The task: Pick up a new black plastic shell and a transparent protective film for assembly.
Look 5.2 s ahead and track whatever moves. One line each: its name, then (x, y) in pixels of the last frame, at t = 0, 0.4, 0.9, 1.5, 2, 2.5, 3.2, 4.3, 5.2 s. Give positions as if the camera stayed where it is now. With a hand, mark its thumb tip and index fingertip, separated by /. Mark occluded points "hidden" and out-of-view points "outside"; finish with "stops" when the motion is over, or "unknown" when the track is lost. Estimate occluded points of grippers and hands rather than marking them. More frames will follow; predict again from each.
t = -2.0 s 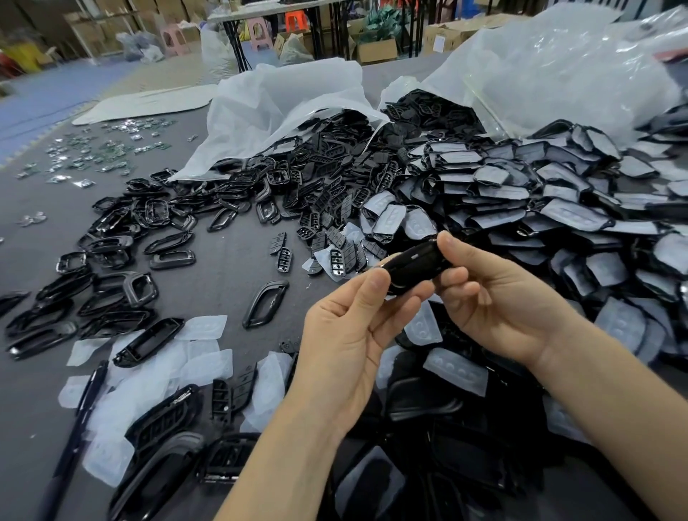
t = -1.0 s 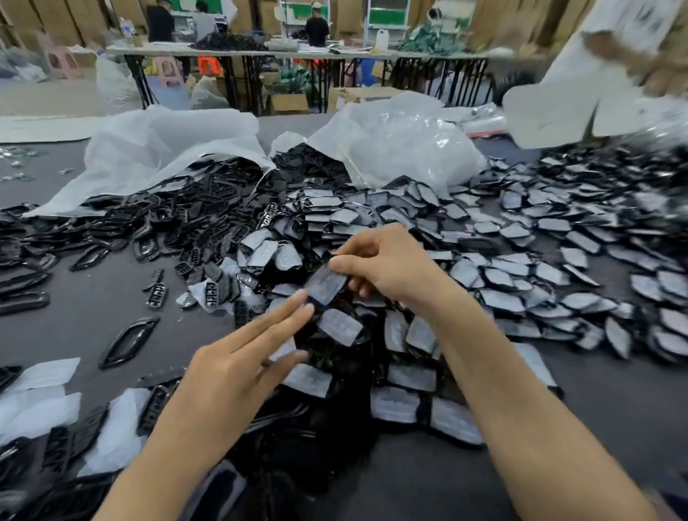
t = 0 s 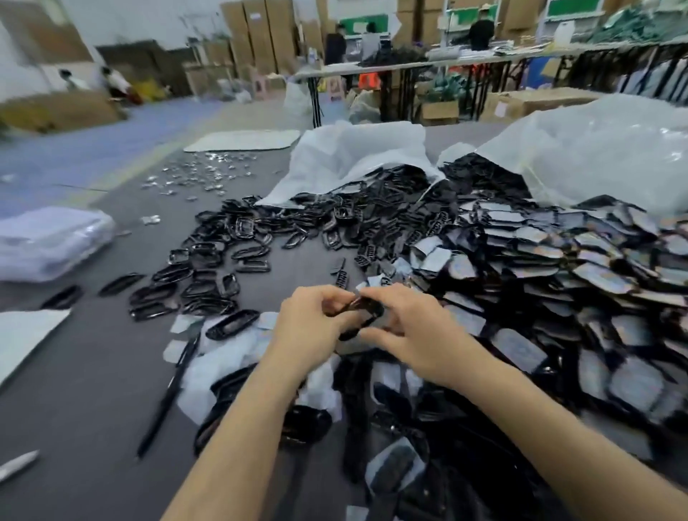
glossy black key shell frame: (360, 316) (438, 294) (449, 302) (459, 303) (465, 300) (453, 295) (435, 273) stops
black button insert: (342, 278) (341, 279) (437, 298) (445, 308) (462, 303) (480, 288) (477, 289) (469, 285) (492, 262)
left hand: (361, 316)/(360, 302) (350, 281)/(343, 267) (434, 311)/(435, 308) (432, 316)/(442, 306) (442, 322)/(443, 297) (438, 311)/(431, 289) (413, 297)/(411, 277) stops
right hand: (359, 330)/(355, 290) (444, 308)/(437, 284) (441, 304)/(429, 312) (460, 298)/(445, 317) (473, 287)/(459, 302) (489, 281)/(481, 292) (489, 287)/(474, 296) (469, 300)/(466, 292) (499, 274)/(493, 276)

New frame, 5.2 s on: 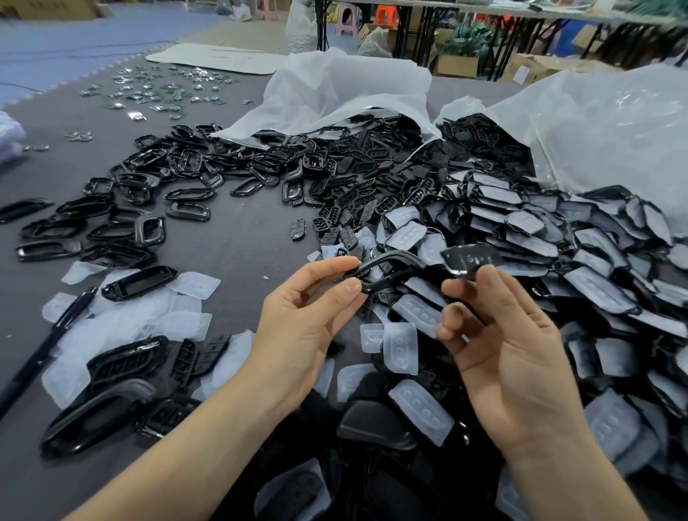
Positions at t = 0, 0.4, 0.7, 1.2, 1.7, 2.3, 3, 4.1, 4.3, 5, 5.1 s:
glossy black key shell frame: (386, 271) (389, 279) (387, 280) (384, 282) (383, 282) (410, 283) (410, 293) (421, 293) (420, 287) (406, 312) (408, 315)
black button insert: (471, 258) (476, 261) (481, 263) (486, 264) (482, 266) (406, 302) (410, 300) (418, 296) (417, 291) (406, 312) (407, 315)
left hand: (356, 290)/(359, 263) (362, 296)/(366, 272) (361, 295)/(362, 271) (360, 293)/(362, 273) (359, 294)/(361, 275) (385, 305)/(389, 282) (391, 321)/(399, 269) (392, 298)/(397, 303) (372, 294)/(389, 299) (390, 334)/(379, 319) (399, 339)/(383, 327)
right hand: (477, 276)/(468, 278) (484, 274)/(477, 284) (489, 274)/(489, 286) (497, 270)/(501, 288) (494, 273)/(497, 289) (417, 311)/(408, 313) (420, 306)/(399, 310) (432, 300)/(429, 308) (443, 299)/(432, 309) (408, 317)/(419, 275) (409, 319)/(418, 277)

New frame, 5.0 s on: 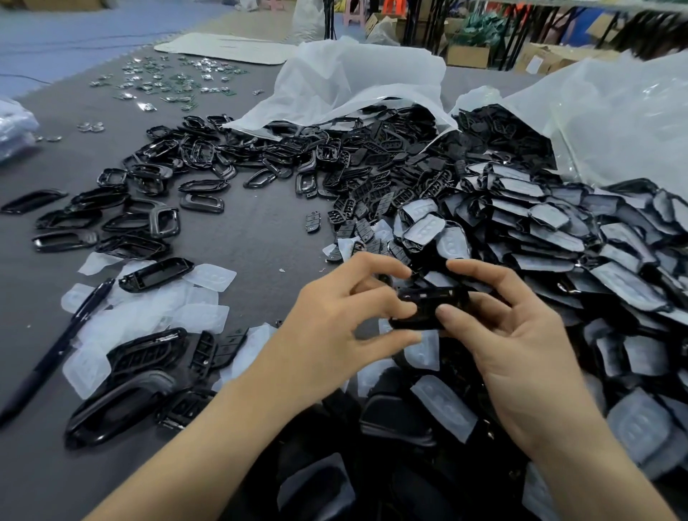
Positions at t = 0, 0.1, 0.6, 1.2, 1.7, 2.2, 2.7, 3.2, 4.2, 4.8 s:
glossy black key shell frame: (429, 306) (430, 309) (444, 318) (475, 286) (417, 308) (425, 302) (422, 301) (422, 348) (391, 326) (396, 320)
black button insert: (429, 306) (430, 309) (441, 318) (473, 286) (417, 308) hidden hidden hidden (384, 397) (400, 331)
translucent protective film: (392, 333) (392, 333) (392, 333) (394, 334) (394, 273) (427, 294) (426, 292) (459, 289) hidden hidden
left hand: (412, 328)/(400, 313) (422, 334)/(404, 321) (268, 265)/(255, 242) (384, 333)/(403, 317) (370, 273)/(383, 260) (408, 294)/(402, 238) (434, 329)/(440, 272) (417, 311)/(434, 287) (390, 309)/(410, 287) (383, 299)/(408, 286)
right hand: (431, 311)/(444, 268) (431, 314)/(442, 270) (448, 307)/(448, 284) (489, 285)/(500, 264) (431, 300)/(425, 291) (447, 296)/(432, 299) (448, 298)/(430, 301) (482, 279)/(476, 290) (388, 395)/(376, 380) (408, 318)/(415, 339)

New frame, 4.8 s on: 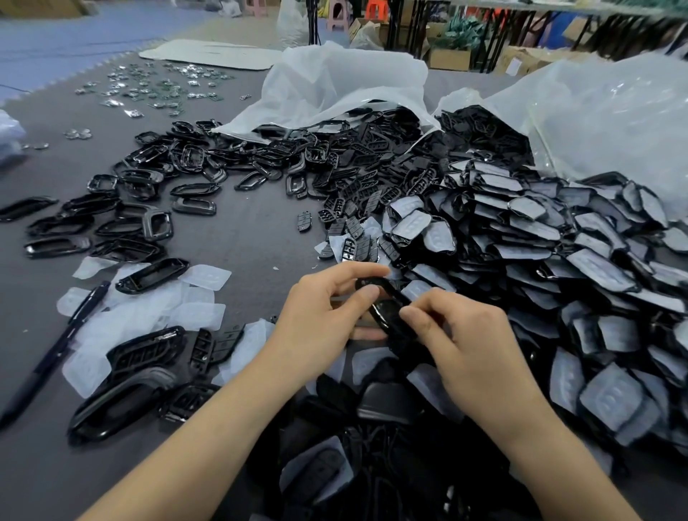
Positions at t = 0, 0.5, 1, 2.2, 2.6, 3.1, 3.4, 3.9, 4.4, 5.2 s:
glossy black key shell frame: (387, 309) (402, 318) (405, 319) (419, 306) (417, 311) (384, 300) (347, 251) (409, 286) (418, 296) (426, 296)
black button insert: (391, 320) (401, 318) (404, 319) (419, 306) (417, 311) (384, 300) (347, 251) (382, 274) (419, 296) (426, 296)
translucent protective film: hidden hidden hidden hidden hidden (475, 331) (472, 329) (463, 347) (468, 343) (475, 340)
left hand: (374, 290)/(397, 276) (384, 297)/(414, 283) (391, 289)/(414, 271) (403, 315)/(420, 294) (412, 324)/(418, 314) (379, 300)/(388, 281) (360, 256)/(376, 229) (389, 279)/(409, 278) (383, 280)/(406, 261) (389, 283)/(420, 253)
right hand: (398, 307)/(405, 327) (400, 308)/(413, 323) (403, 305)/(417, 300) (422, 293)/(426, 291) (417, 305)/(427, 306) (493, 287)/(436, 257) (471, 330)/(458, 265) (446, 264)/(413, 290) (437, 295)/(407, 281) (440, 291)/(417, 281)

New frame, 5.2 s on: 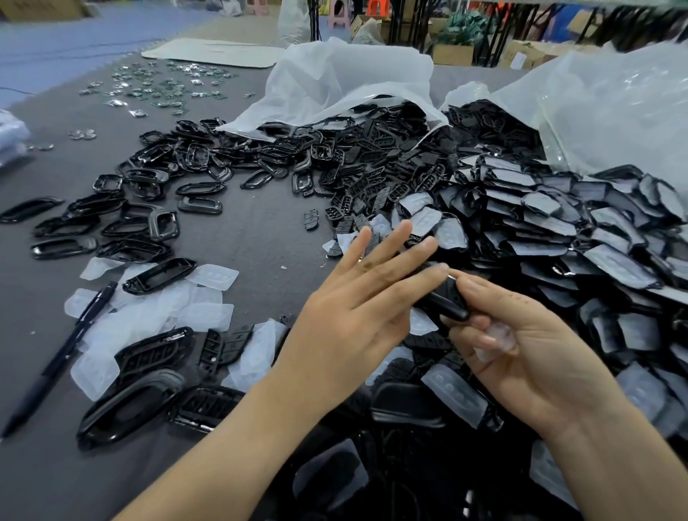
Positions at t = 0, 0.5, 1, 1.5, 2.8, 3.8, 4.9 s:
glossy black key shell frame: (443, 294) (385, 268) (390, 276) (398, 281) (428, 290) (440, 310) (443, 316)
black button insert: (443, 294) (385, 268) (390, 276) (398, 281) hidden hidden hidden
translucent protective film: (496, 341) (475, 335) (475, 285) (452, 302) (434, 298) (440, 316) (444, 318)
left hand: (404, 282)/(436, 251) (382, 277)/(398, 253) (390, 282)/(406, 266) (394, 290)/(412, 272) (423, 292)/(442, 258) (445, 320)/(462, 302) (422, 308)/(449, 301)
right hand: (458, 289)/(433, 280) (502, 292)/(457, 267) (471, 281)/(446, 269) (439, 289)/(442, 279) (440, 278)/(459, 282) (451, 298)/(443, 294) (445, 297)/(454, 297)

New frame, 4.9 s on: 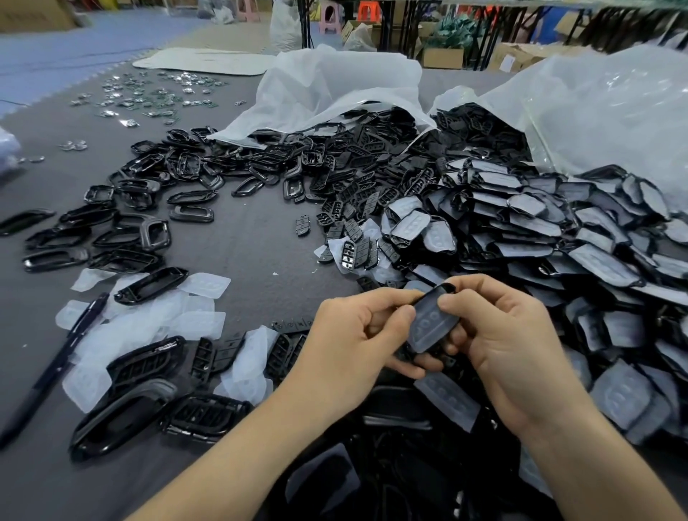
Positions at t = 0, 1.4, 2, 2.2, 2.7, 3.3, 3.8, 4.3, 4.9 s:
glossy black key shell frame: (430, 319) (419, 317) (421, 310) (419, 307) (416, 310) (419, 293) stops
translucent protective film: (431, 321) (417, 320) (421, 313) (419, 309) (416, 311) hidden hidden hidden hidden
left hand: (410, 312)/(435, 304) (404, 304)/(411, 318) (404, 304)/(423, 302) (398, 298)/(422, 299) (393, 285)/(416, 296) (413, 302)/(429, 276) (399, 277)/(428, 282) (395, 278)/(423, 287) (402, 286)/(411, 289)
right hand: (432, 300)/(440, 300) (423, 287)/(420, 297) (423, 288)/(422, 292) (431, 287)/(413, 279) (431, 289)/(414, 292) (449, 277)/(430, 287) (449, 282)/(437, 281) (441, 281)/(438, 282) (442, 282)/(433, 283)

